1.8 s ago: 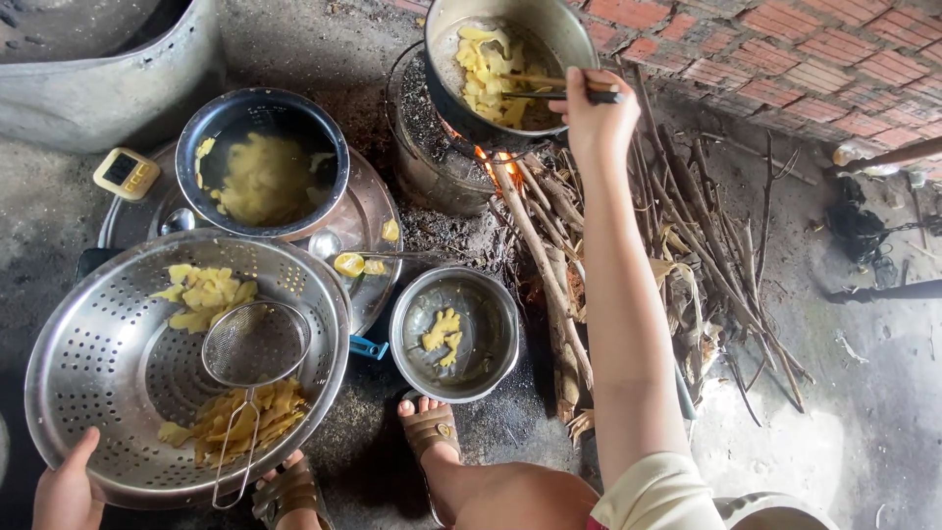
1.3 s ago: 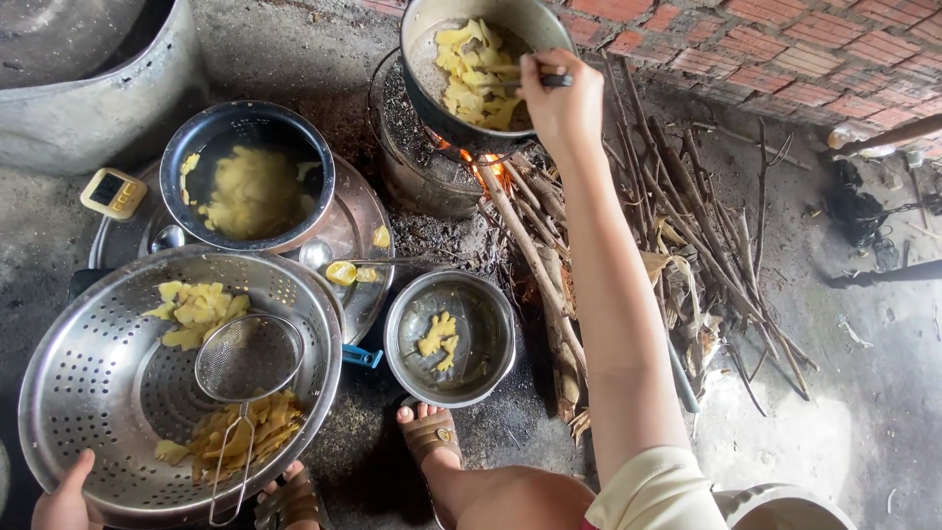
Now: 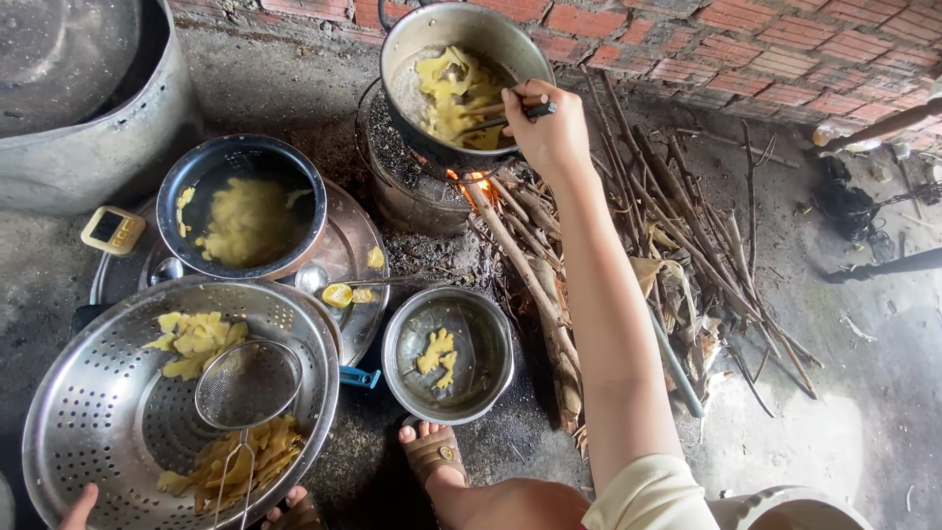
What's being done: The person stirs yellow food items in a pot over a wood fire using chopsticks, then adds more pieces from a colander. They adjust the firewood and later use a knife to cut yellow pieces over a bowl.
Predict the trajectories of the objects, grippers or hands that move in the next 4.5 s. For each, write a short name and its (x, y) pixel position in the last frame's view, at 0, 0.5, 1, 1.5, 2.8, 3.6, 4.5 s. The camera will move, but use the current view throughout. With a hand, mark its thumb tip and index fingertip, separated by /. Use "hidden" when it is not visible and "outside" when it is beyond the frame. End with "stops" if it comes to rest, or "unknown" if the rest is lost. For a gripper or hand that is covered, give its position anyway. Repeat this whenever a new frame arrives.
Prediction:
large steel colander: (181, 409) (191, 416) (162, 440) (166, 440) (162, 438) (161, 438) (170, 406)
pair of chopsticks: (508, 112) (539, 97) (258, 177) (218, 247) (261, 203) (257, 224) (520, 92)
clump of yellow ginger slices: hidden hidden hidden (194, 249) (189, 217) (193, 236) (460, 111)
left hand: (40, 463)/(36, 481) (97, 495)/(107, 494) outside outside outside (67, 528)/(83, 527) (84, 489)/(93, 495)
right hand: (508, 100)/(510, 97) (564, 67)/(557, 76) (289, 154)/(285, 151) (204, 235)/(215, 232) (284, 171)/(283, 186) (274, 195)/(275, 208) (541, 69)/(537, 79)

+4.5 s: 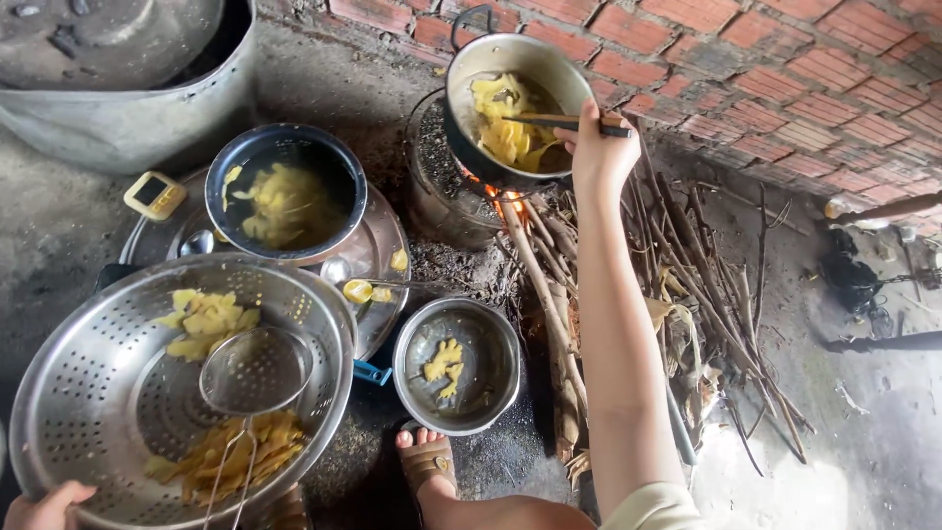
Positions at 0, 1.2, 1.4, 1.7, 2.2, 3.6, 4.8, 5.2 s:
large steel colander: (183, 392) (232, 188) (234, 186) (237, 183) (239, 171) stops
pair of chopsticks: (567, 124) (541, 125) (562, 124) (546, 137) (533, 128) (564, 111) (222, 252) (251, 239)
left hand: (88, 465)/(94, 473) (198, 280)/(187, 279) (201, 271)/(202, 273) (178, 260)/(204, 268) (153, 305)/(185, 313) (105, 362)/(169, 354) (106, 381)/(175, 374) (158, 386)/(193, 385)
right hand: (590, 104)/(583, 114) (555, 120)/(553, 114) (577, 111)/(580, 111) (553, 130)/(552, 122) (542, 118)/(546, 113) (588, 88)/(582, 94) (228, 317)/(220, 273) (396, 368)/(375, 320)

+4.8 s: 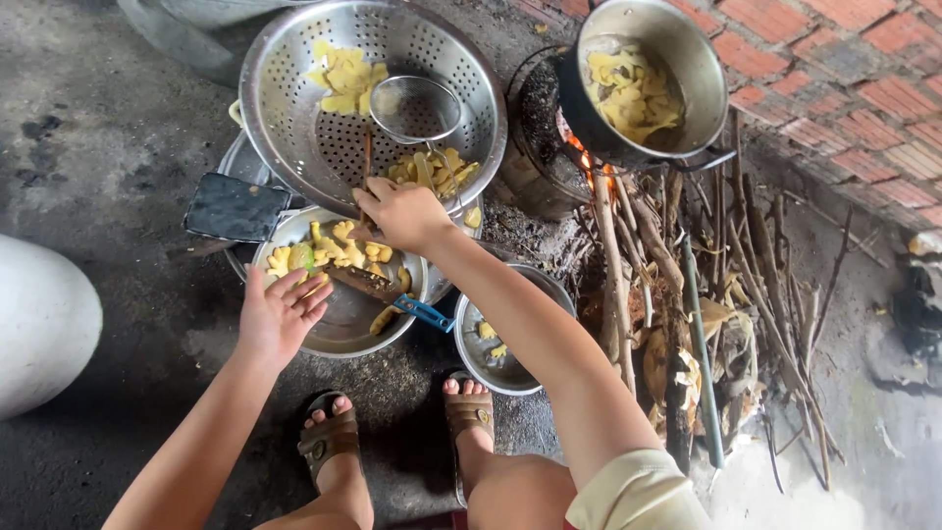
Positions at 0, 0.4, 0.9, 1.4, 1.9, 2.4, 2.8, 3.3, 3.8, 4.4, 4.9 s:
pair of chopsticks: (367, 169) (408, 166) stops
long pale firewood stick: (614, 272) (614, 272) (614, 272) (614, 272) (600, 288) (602, 308) (609, 275) (605, 295) (608, 298) (607, 286) (606, 284)
thin firewood stick: hidden hidden hidden (644, 252) (632, 227) (628, 224) (622, 212) (613, 214) (627, 209) (617, 216) (611, 211)
slim pale firewood stick: hidden hidden hidden hidden (677, 197) (677, 197) (677, 197) (658, 204) (653, 202) (653, 202) (643, 204)
left hand: (247, 260)/(297, 271) (285, 278)/(307, 285) (491, 290)/(475, 279) (597, 288)/(567, 281) (602, 290)/(578, 283) (603, 295)/(585, 296) (619, 290)/(607, 295) (598, 263)/(586, 268) (599, 265)/(587, 276) stops
right hand: (357, 231)/(359, 188) (511, 319)/(509, 269) (646, 514)/(657, 479) (657, 329)/(656, 313) (635, 275)/(637, 269) (646, 259)/(649, 253) (642, 247)/(646, 246) (632, 255)/(632, 254) (650, 247)/(650, 247) (645, 263)/(653, 261) (632, 263)/(637, 261)

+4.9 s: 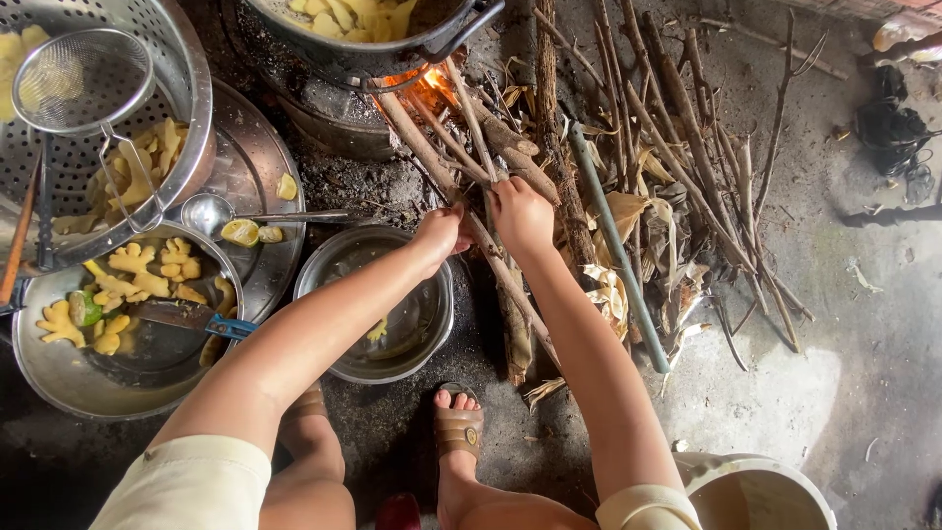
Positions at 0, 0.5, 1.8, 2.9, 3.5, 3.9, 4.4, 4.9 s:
long pale firewood stick: (474, 228) (467, 218) (471, 213) (470, 201) (484, 224) (481, 221) (480, 212) (471, 200)
slim pale firewood stick: (471, 118) (472, 111) (467, 119) (438, 142) (453, 163) stops
thick brown firewood branch: (518, 162) (518, 162) (518, 162) (518, 162) (498, 144) (501, 123) (494, 113) (482, 130)
right hand: (490, 195)/(498, 190) (485, 171)/(491, 171) (508, 242)/(503, 223) (478, 189)/(476, 177) (524, 193)/(542, 162) (540, 173)/(556, 146) (529, 154)/(536, 124) (504, 174)/(515, 144)

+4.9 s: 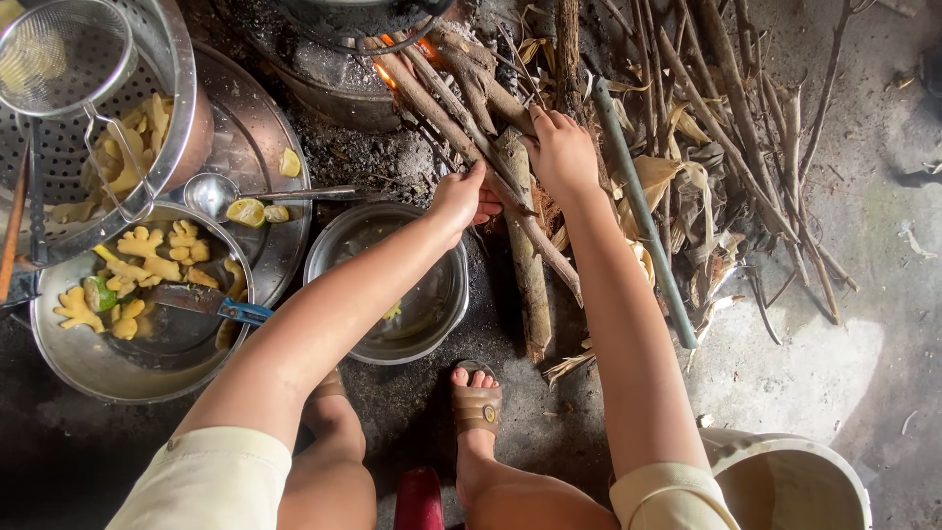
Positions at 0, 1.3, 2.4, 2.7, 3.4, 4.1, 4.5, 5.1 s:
large steel colander: (68, 118) (68, 118) (68, 118) (68, 118) (44, 67) (41, 77) (16, 84) (0, 118)
long pale firewood stick: (486, 174) (492, 244) stops
thick brown firewood branch: (497, 93) (496, 144) stops
left hand: (481, 165)/(489, 186) (259, 345)/(292, 349) outside/(55, 238) outside/(72, 217) (106, 205)/(128, 211) (81, 213)/(106, 217) (42, 217)/(88, 225) outside/(58, 330)
right hand: (522, 141)/(534, 106) (500, 297)/(506, 282) (341, 384)/(344, 365) (285, 412)/(281, 395) (308, 405)/(306, 393) (312, 401)/(313, 391) (311, 401)/(312, 390) (281, 395)/(301, 380)

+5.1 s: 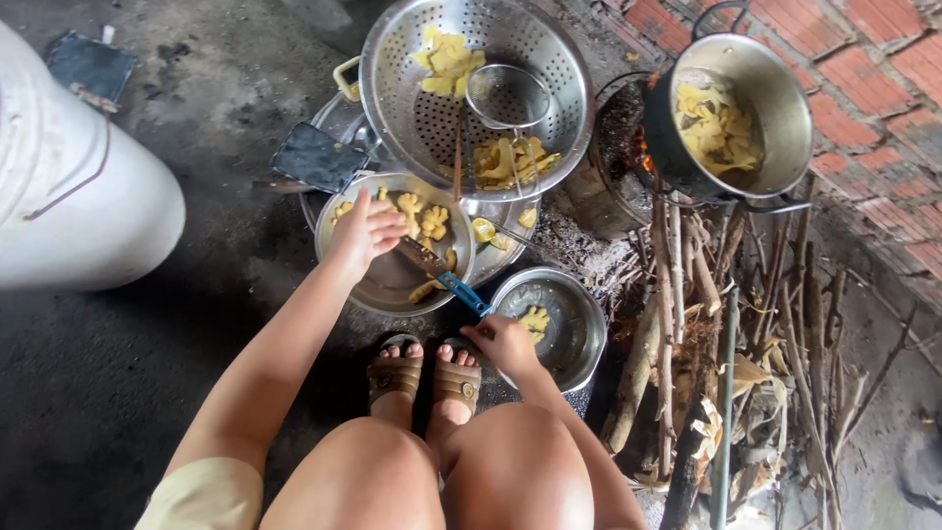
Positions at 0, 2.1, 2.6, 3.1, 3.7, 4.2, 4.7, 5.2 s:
knife with blue handle: (445, 275) (445, 275) (445, 275) (445, 275) (445, 275) (430, 273) (464, 310) (452, 302)
right hand: (468, 332)/(479, 332) (525, 330)/(525, 321) (525, 333)/(525, 327) (507, 322)/(507, 313) (464, 317)/(482, 294) (462, 314)/(465, 285) (472, 338)/(481, 329) (459, 359)/(461, 360)

